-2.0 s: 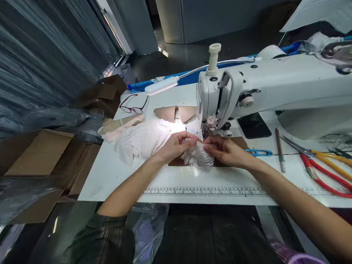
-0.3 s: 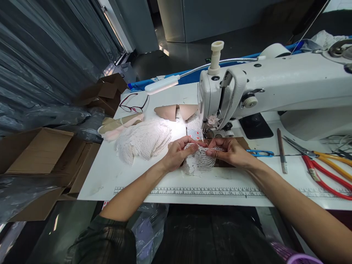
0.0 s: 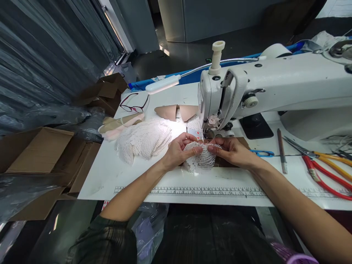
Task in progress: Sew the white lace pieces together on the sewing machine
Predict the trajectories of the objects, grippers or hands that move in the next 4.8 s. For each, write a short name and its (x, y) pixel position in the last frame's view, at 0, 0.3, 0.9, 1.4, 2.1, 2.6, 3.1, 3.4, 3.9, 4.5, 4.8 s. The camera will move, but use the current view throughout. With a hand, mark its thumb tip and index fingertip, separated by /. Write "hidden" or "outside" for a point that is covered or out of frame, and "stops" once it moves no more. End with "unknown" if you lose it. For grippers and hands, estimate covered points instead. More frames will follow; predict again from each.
left hand: (205, 149)/(197, 143) (204, 149)/(196, 140) (203, 148)/(198, 141) (206, 154)/(199, 143) (206, 155)/(201, 143) (203, 156)/(204, 157) (201, 159)/(202, 163) (202, 160)/(204, 163) (202, 160)/(204, 161) (205, 153)/(200, 142) (204, 151)/(199, 141)
right hand: (207, 150)/(207, 153) (209, 146)/(210, 155) (207, 154)/(203, 150) (208, 152)/(206, 153) (206, 156)/(205, 154) (207, 159)/(206, 151) (216, 142)/(215, 150) (209, 157)/(206, 154) (208, 154)/(207, 156) (209, 155)/(204, 154) (210, 149)/(208, 154)

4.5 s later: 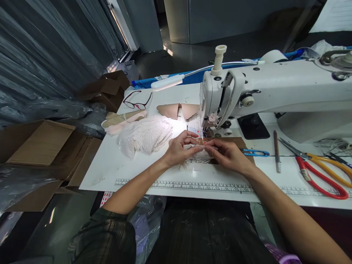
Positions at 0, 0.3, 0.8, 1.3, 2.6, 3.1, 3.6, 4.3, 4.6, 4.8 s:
small white lace piece: (197, 158) (199, 156) (197, 158) (196, 160) (195, 168) (195, 171) (190, 171) (191, 184) (193, 174) (191, 174)
left hand: (204, 149)/(200, 140) (203, 148)/(198, 138) (203, 150)/(197, 138) (203, 152)/(200, 140) (204, 159)/(202, 160) (205, 165)/(204, 165) (199, 164)/(196, 165) (201, 182)/(199, 183) (203, 176)/(207, 167) (203, 170)/(199, 172)
right hand: (207, 151)/(203, 150) (209, 146)/(206, 151) (207, 150)/(204, 148) (206, 151)/(205, 152) (203, 161)/(202, 157) (204, 159)/(205, 161) (207, 157)/(205, 154) (205, 183)/(197, 181) (212, 172)/(206, 169) (207, 177)/(200, 176)

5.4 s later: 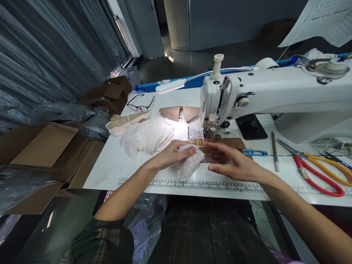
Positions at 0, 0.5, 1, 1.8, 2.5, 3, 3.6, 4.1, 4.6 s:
small white lace piece: (190, 161) (194, 160) (196, 161) (197, 175) (207, 174) (200, 179) (208, 183) (216, 192) (210, 184)
scissors with red and yellow handles: (310, 162) (310, 162) (310, 162) (310, 162) (310, 162) (310, 162) (312, 167) (259, 215) (237, 213)
left hand: (200, 151)/(196, 158) (203, 154)/(199, 148) (202, 156)/(199, 146) (204, 171)/(200, 156) (210, 161)/(207, 156) (215, 170)/(206, 165) (222, 176)/(217, 168) (237, 187)/(227, 168) (228, 180)/(219, 165)
right hand: (208, 169)/(203, 147) (200, 162)/(203, 163) (201, 155)/(199, 152) (226, 180)/(219, 156) (208, 182)/(207, 178) (296, 166)/(295, 157) (311, 169)/(315, 158) (243, 212)/(232, 196) (222, 213)/(218, 195)

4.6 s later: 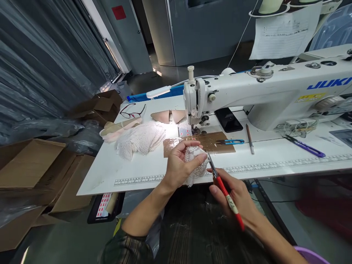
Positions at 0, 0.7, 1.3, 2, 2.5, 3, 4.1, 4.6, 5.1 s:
small white lace piece: (196, 163) (197, 162) (194, 165) (190, 157) (183, 145) (183, 148) (181, 146) (182, 151) (184, 151)
scissors with red and yellow handles: (221, 185) (220, 185) (222, 163) (215, 155) (250, 149) (278, 144) stops
left hand: (208, 157)/(201, 147) (207, 156)/(200, 146) (199, 153)/(192, 141) (196, 149)/(196, 142) (185, 134)/(187, 132) (186, 145)/(188, 140) (175, 138)/(175, 139) (182, 144)/(179, 146) (183, 145)/(180, 145)
right hand: (209, 187)/(206, 176) (211, 182)/(210, 189) (203, 166)/(205, 156) (200, 157)/(202, 154) unknown

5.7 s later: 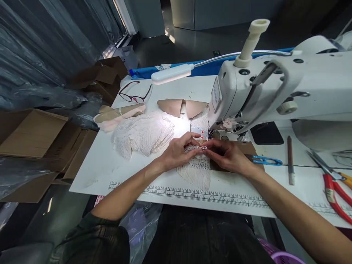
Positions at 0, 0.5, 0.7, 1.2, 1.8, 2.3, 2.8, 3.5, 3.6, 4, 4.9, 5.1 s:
left hand: (203, 154)/(201, 139) (202, 151)/(199, 135) (202, 152)/(199, 135) (202, 151)/(199, 136) (200, 150)/(198, 135) (202, 150)/(198, 135) (203, 150)/(199, 136) (206, 150)/(199, 133) (206, 149)/(199, 131) (205, 152)/(203, 153) (203, 162)/(208, 153) (204, 161)/(208, 152)
right hand: (204, 152)/(201, 151) (203, 146)/(201, 142) (204, 146)/(201, 141) (202, 147)/(202, 138) (201, 149)/(203, 137) (203, 146)/(203, 137) (204, 148)/(203, 138) (210, 156)/(209, 148) (214, 160)/(206, 155) (220, 161)/(208, 158) (220, 166)/(209, 164) (227, 155)/(213, 152)

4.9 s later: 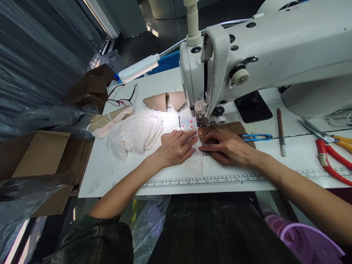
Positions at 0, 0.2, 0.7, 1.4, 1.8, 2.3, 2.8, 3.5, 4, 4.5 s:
small white lace piece: (193, 156) (193, 156) (191, 145) (191, 142) (191, 142) (191, 142) (193, 143) stops
left hand: (194, 150)/(198, 141) (195, 149)/(198, 140) (194, 140)/(197, 132) (192, 138)/(196, 130) (192, 138)/(196, 128) (192, 138)/(196, 128) (193, 138)/(197, 128) (193, 138)/(197, 128) (194, 137)/(198, 131) (195, 134)/(197, 127)
right hand: (210, 151)/(199, 151) (216, 139)/(202, 139) (211, 136)/(202, 136) (216, 132)/(208, 134) (219, 127)/(210, 130) (219, 126)/(211, 129) (209, 139)/(197, 135) (210, 139)/(198, 135) (210, 139)/(198, 136) (208, 137)/(199, 132)

